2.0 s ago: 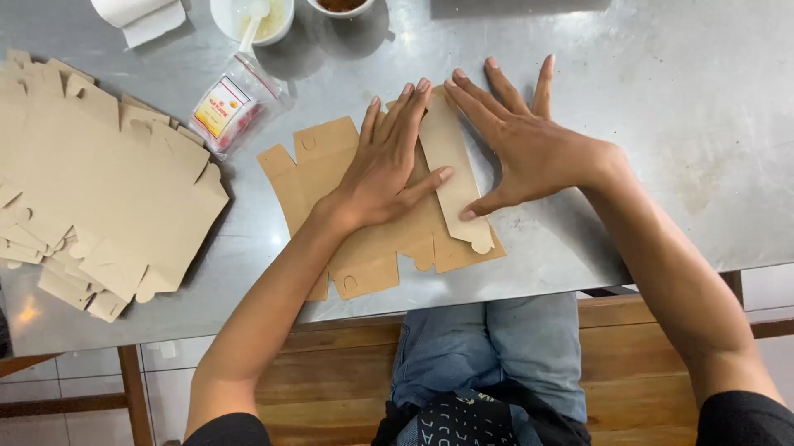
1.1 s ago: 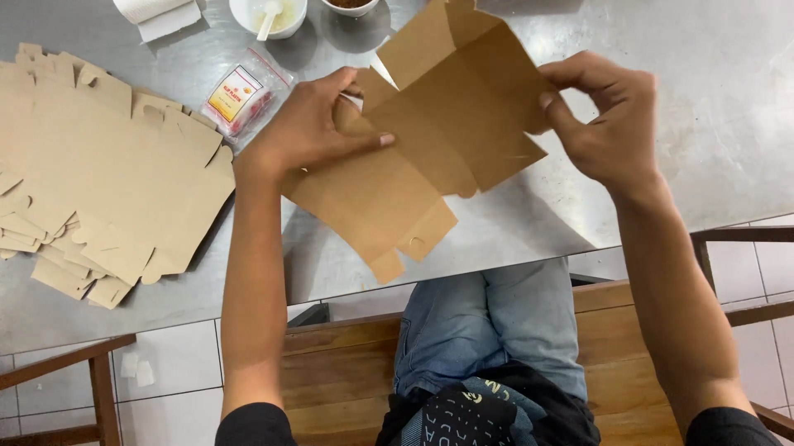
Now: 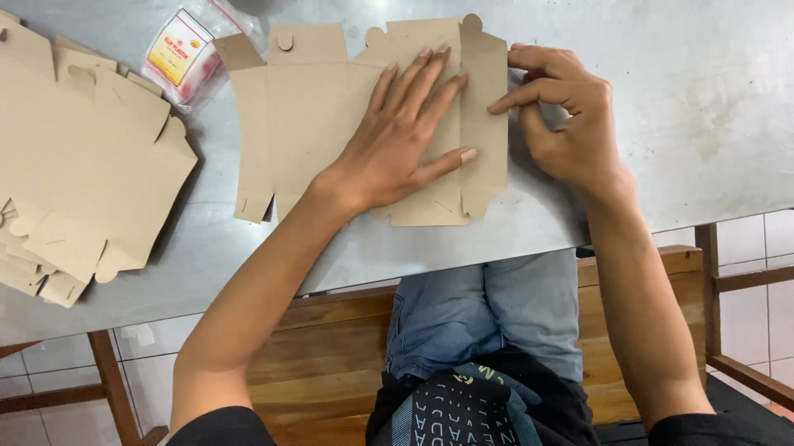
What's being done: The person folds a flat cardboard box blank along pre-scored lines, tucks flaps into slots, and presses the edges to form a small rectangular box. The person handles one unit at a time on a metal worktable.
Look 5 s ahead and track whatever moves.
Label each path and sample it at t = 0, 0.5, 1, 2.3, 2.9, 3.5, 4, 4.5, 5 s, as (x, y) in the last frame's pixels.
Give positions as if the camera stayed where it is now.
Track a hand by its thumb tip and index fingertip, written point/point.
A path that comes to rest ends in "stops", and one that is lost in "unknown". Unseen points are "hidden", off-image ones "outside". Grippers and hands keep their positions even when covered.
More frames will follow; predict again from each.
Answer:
brown cardboard box blank: (368, 124) (397, 122) (408, 110) (402, 77) stops
left hand: (474, 152)/(464, 76) (485, 190)/(492, 86) (485, 175)/(497, 120) (459, 193)/(461, 66) stops
right hand: (535, 108)/(494, 106) (543, 95)/(553, 52) (529, 195)/(541, 168) (468, 196)/(472, 83) (464, 166)/(480, 78) (470, 199)/(478, 75) (465, 193)/(480, 73) (462, 168)/(481, 71) (463, 195)/(477, 75)

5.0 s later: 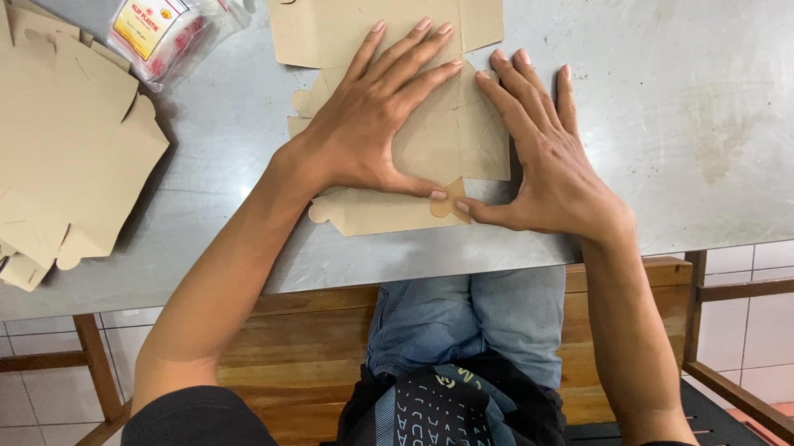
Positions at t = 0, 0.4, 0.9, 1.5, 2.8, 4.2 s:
left hand: (451, 203)/(462, 61) (450, 202)/(463, 62) (451, 202)/(463, 62) (451, 203)/(463, 63) (452, 201)/(462, 63) (456, 206)/(440, 37)
right hand: (453, 203)/(478, 74) (458, 216)/(474, 79) (453, 185)/(480, 76) (450, 199)/(475, 80) (457, 178)/(477, 88) (449, 191)/(402, 81)

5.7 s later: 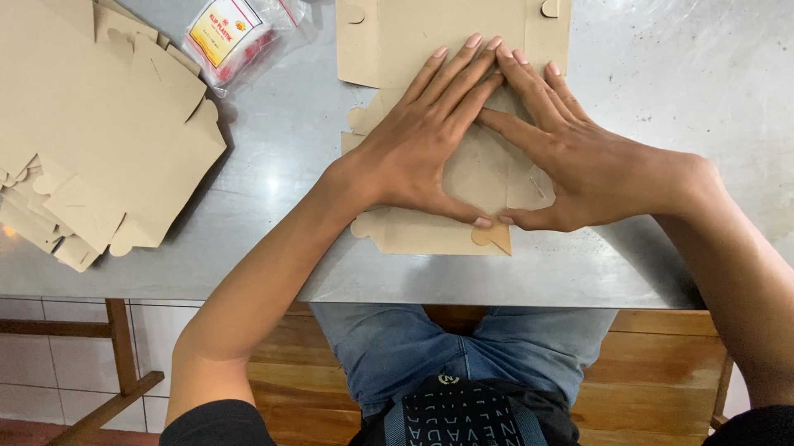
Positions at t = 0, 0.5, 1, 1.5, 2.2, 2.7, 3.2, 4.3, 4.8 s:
brown cardboard box blank: (447, 102) (446, 102) (444, 100) (453, 109) (454, 120) (450, 131) (446, 139) (454, 141) (455, 138)
left hand: (500, 234)/(503, 66) (500, 236)/(504, 64) (499, 235)/(504, 65) (357, 215)/(332, 210) (432, 257)/(432, 264) (424, 239)/(416, 202) (434, 227)/(396, 146) (444, 256)/(417, 150) (437, 230)/(412, 149)
right hand: (494, 225)/(466, 107) (489, 249)/(463, 102) (493, 243)/(464, 108) (493, 187)/(452, 112) (464, 180)/(441, 151) (454, 244)/(422, 155) stops

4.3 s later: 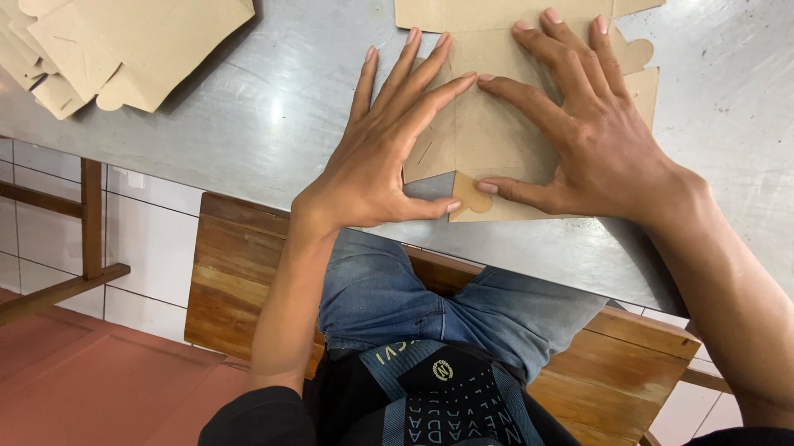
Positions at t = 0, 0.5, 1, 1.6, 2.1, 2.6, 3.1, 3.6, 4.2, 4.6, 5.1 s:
left hand: (466, 205)/(476, 76) (468, 174)/(472, 72) (467, 192)/(477, 76) (460, 218)/(478, 78) (464, 200)/(477, 80) (467, 179)/(475, 79) (463, 205)/(476, 77) (465, 211)/(479, 79) (469, 175)/(475, 77) (468, 193)/(478, 78) (468, 216)/(473, 75)

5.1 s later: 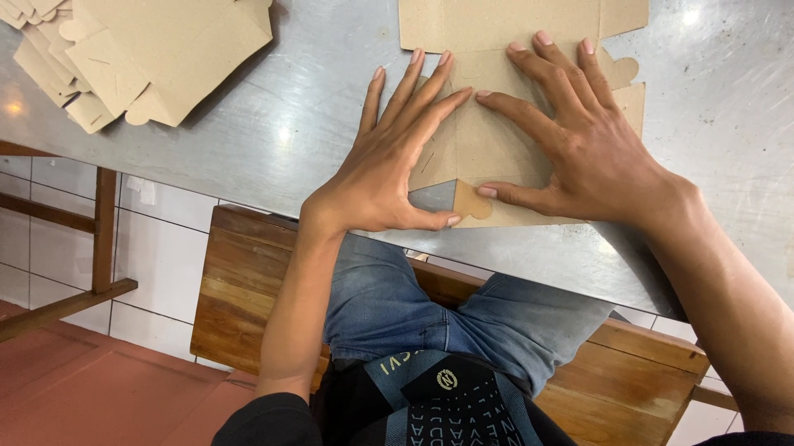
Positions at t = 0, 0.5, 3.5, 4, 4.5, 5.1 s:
left hand: (468, 222)/(470, 90) (467, 195)/(471, 90) (474, 197)/(482, 88) (473, 176)/(480, 91) (467, 213)/(477, 89) (463, 178)/(468, 86)

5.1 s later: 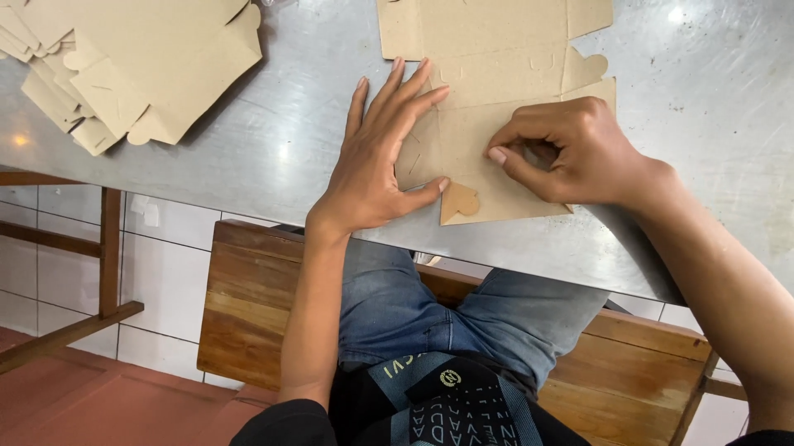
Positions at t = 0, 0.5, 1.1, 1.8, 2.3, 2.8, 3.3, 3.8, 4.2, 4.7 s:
brown cardboard box blank: (499, 82) (498, 82) (499, 72) (499, 62) (503, 65) (485, 53) (479, 57) (485, 56) (476, 56) (471, 57)
left hand: (451, 179)/(449, 92) (454, 198)/(452, 95) (455, 216)/(454, 102) (454, 173)/(461, 119) (434, 217)/(444, 195) (441, 156)/(406, 163) (442, 150)/(447, 121) (503, 200)/(487, 134) (579, 222)/(556, 122) (578, 216)/(542, 125)
right hand: (492, 153)/(495, 157) (490, 153)/(492, 157) (484, 133)/(490, 141) (500, 127)/(496, 137) (579, 186)/(552, 188) (580, 133)/(609, 144) (560, 131)/(602, 134) (608, 86)/(574, 122) (571, 127)/(561, 124) (567, 133)/(568, 102)

